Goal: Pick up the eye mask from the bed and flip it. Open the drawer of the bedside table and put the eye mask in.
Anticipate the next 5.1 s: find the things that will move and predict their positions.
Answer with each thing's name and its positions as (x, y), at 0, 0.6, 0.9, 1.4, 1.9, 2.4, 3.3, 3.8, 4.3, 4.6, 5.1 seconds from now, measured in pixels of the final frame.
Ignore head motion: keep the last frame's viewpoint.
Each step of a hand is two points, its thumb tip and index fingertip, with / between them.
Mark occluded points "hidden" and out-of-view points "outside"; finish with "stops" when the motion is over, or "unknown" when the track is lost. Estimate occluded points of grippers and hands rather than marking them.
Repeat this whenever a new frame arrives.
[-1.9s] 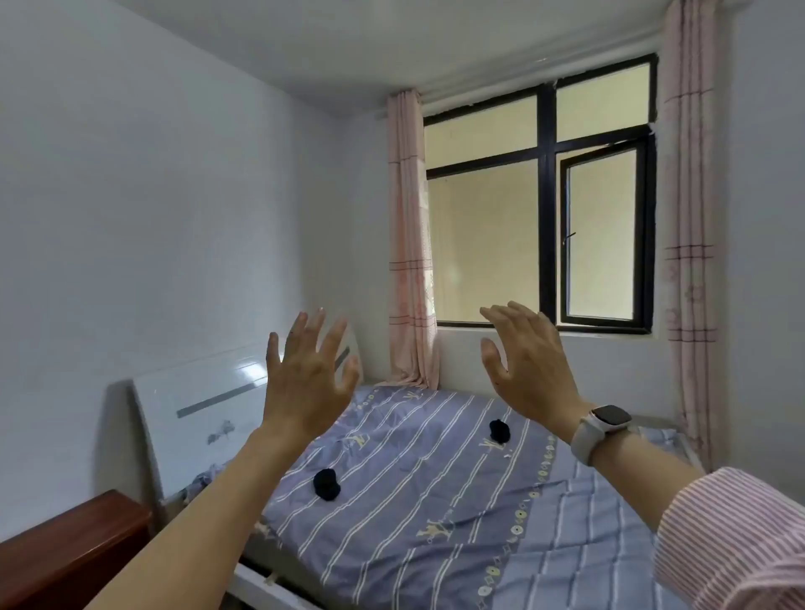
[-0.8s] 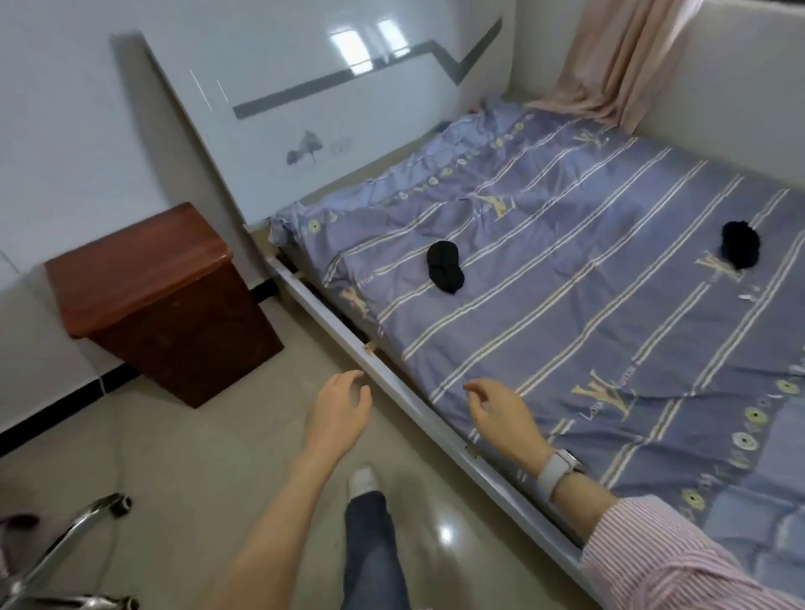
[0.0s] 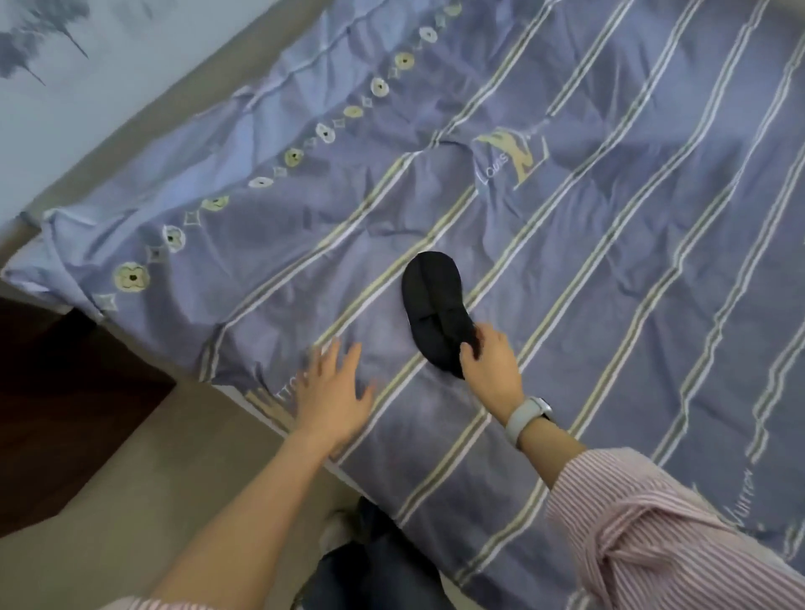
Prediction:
pink and black eye mask: (436, 312) (414, 318) (388, 366) (348, 367) (322, 411) (237, 421) outside outside stops
left hand: (372, 381)/(354, 340) (358, 315)/(369, 323) (324, 288)/(376, 334) (327, 358)/(315, 343) (284, 346)/(291, 386) (198, 395)/(203, 441) outside outside outside outside outside
right hand: (464, 347)/(472, 332) (424, 313)/(421, 298) (413, 344)/(391, 328) (376, 358)/(374, 359) (343, 343)/(350, 380) (258, 346)/(264, 374) outside outside outside outside (19, 416)/(30, 411)

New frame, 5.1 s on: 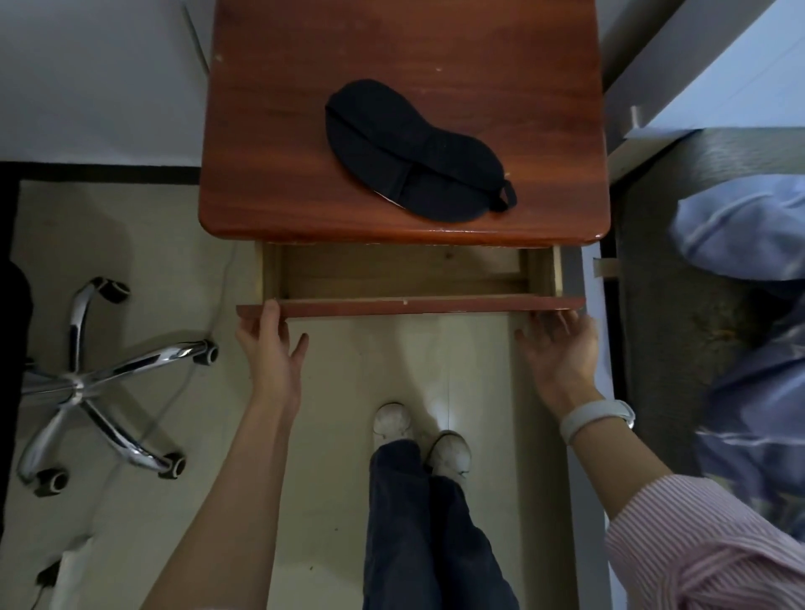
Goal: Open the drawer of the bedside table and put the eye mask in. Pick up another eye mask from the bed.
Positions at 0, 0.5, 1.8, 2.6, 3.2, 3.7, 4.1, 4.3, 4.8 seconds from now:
pink and black eye mask: (414, 156) (414, 156) (348, 316) (325, 280) (315, 281) stops
wooden bedside table drawer: (410, 287) (406, 301) (415, 287) (420, 291) (424, 302) (438, 306) stops
left hand: (273, 304)/(259, 300) (284, 319)/(256, 314) (319, 308)/(323, 316) (310, 357)/(308, 341) (312, 357)/(311, 332) (469, 319)/(463, 294) unknown
right hand: (580, 313)/(554, 299) (547, 307)/(583, 302) (378, 305)/(387, 320) (353, 275)/(358, 265) (336, 295)/(370, 261) (578, 359)/(554, 350) unknown

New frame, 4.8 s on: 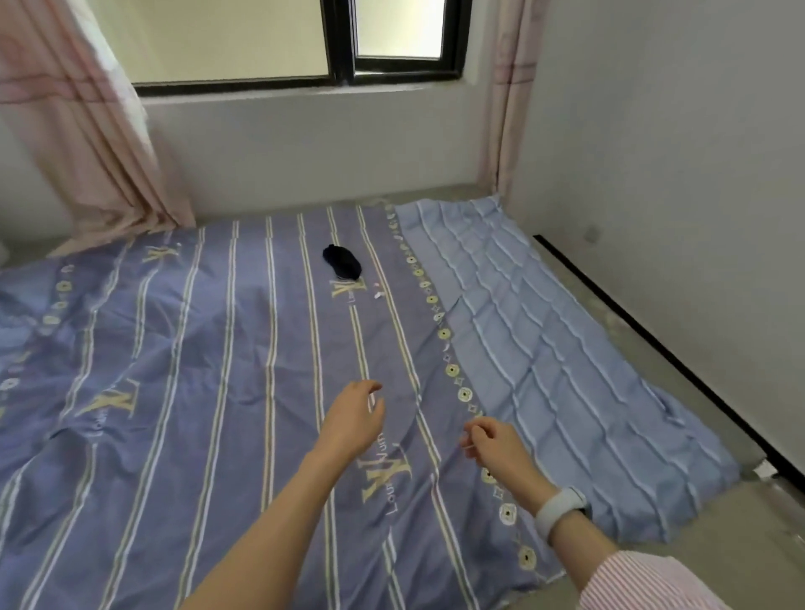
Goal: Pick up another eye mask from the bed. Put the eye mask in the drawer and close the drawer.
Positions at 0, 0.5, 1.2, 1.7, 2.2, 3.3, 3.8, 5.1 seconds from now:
purple and black eye mask: (342, 262) (342, 262) (342, 262) (346, 303) (401, 373) (449, 433) outside hidden
left hand: (382, 394)/(378, 380) (366, 336)/(354, 326) (351, 331)/(337, 322) (349, 329)/(335, 322) (381, 361)/(383, 367) (422, 383)/(419, 423) outside unknown
right hand: (473, 428)/(459, 429) (418, 318)/(414, 319) (347, 283)/(346, 265) (367, 302)/(365, 305) (402, 353)/(395, 352) (425, 361)/(431, 375) outside outside

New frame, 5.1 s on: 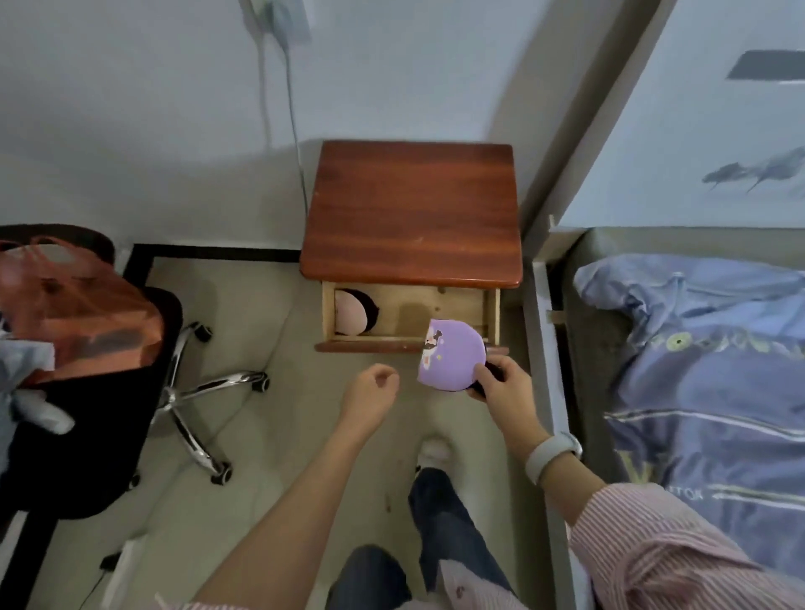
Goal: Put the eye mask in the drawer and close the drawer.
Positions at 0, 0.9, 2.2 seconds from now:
purple and black eye mask: (452, 355) (408, 313) hidden
wooden bedside table drawer: (410, 322) (409, 334) (414, 291)
left hand: (396, 382)/(402, 384) (379, 366)/(377, 350) (380, 293)/(387, 248)
right hand: (477, 374)/(471, 370) (425, 319)/(442, 316) (453, 289)/(459, 257)

